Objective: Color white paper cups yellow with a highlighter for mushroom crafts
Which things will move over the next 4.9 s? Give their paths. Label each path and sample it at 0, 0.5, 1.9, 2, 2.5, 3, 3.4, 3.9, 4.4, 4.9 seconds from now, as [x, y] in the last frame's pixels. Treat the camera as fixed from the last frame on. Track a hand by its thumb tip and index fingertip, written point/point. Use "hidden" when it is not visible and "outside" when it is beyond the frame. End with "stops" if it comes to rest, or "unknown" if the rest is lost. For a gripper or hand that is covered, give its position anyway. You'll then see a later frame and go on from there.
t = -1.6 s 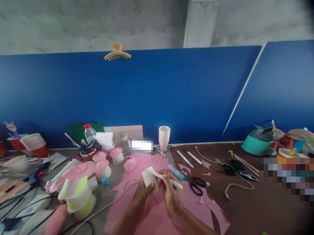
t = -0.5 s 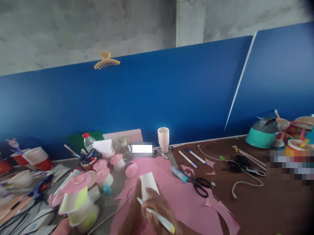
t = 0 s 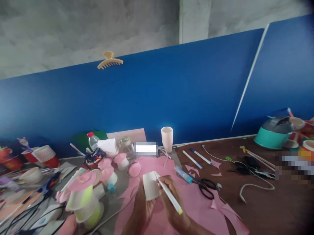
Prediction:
white highlighter with yellow end: [168, 194] [171, 180] [171, 189] [171, 189] [170, 189] [170, 189] [170, 189] [170, 190] [169, 193] [171, 189]
right hand: [161, 189]/[159, 182] [165, 181]/[163, 185] [162, 189]/[160, 191] [162, 190]/[160, 191] [161, 190]/[159, 192] [161, 190]/[159, 191] [161, 190]/[159, 191] [161, 191]/[159, 195] [160, 193]/[161, 200] [162, 189]/[161, 191]

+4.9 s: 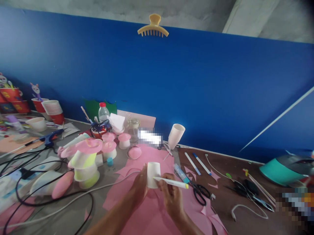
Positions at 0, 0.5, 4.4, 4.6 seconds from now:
white highlighter with yellow end: [171, 182] [173, 179] [172, 200] [169, 207]
right hand: [162, 179]/[159, 180] [165, 175]/[162, 181] [167, 196]/[162, 180] [163, 202]/[160, 184]

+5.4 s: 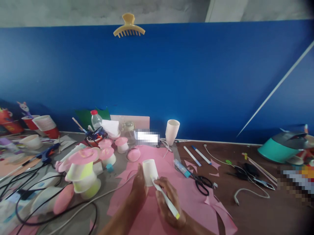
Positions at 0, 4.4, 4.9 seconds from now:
white highlighter with yellow end: [166, 198] [173, 185] [172, 186]
right hand: [159, 191]/[156, 183] [167, 177]/[161, 177] [165, 178]/[160, 178]

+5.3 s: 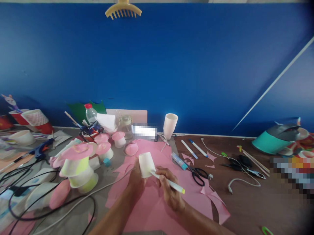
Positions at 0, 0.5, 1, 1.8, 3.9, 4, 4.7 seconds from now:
white highlighter with yellow end: [168, 182] [169, 179] [169, 177] [169, 178] [171, 174] [171, 174] [170, 180]
right hand: [162, 174]/[156, 175] [164, 171]/[158, 172] [163, 170]/[158, 171] [163, 170]/[158, 171] [165, 166]/[160, 169] [165, 167]/[160, 169] [163, 171]/[158, 177]

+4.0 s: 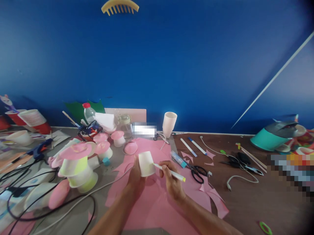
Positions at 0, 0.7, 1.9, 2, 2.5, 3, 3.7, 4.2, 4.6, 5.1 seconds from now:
right hand: [164, 165]/[159, 167] [162, 170]/[158, 175] [163, 165]/[160, 171] [163, 165]/[160, 172] [161, 169]/[158, 175] [163, 165]/[161, 173] [165, 165]/[162, 172] [164, 166]/[159, 169] stops

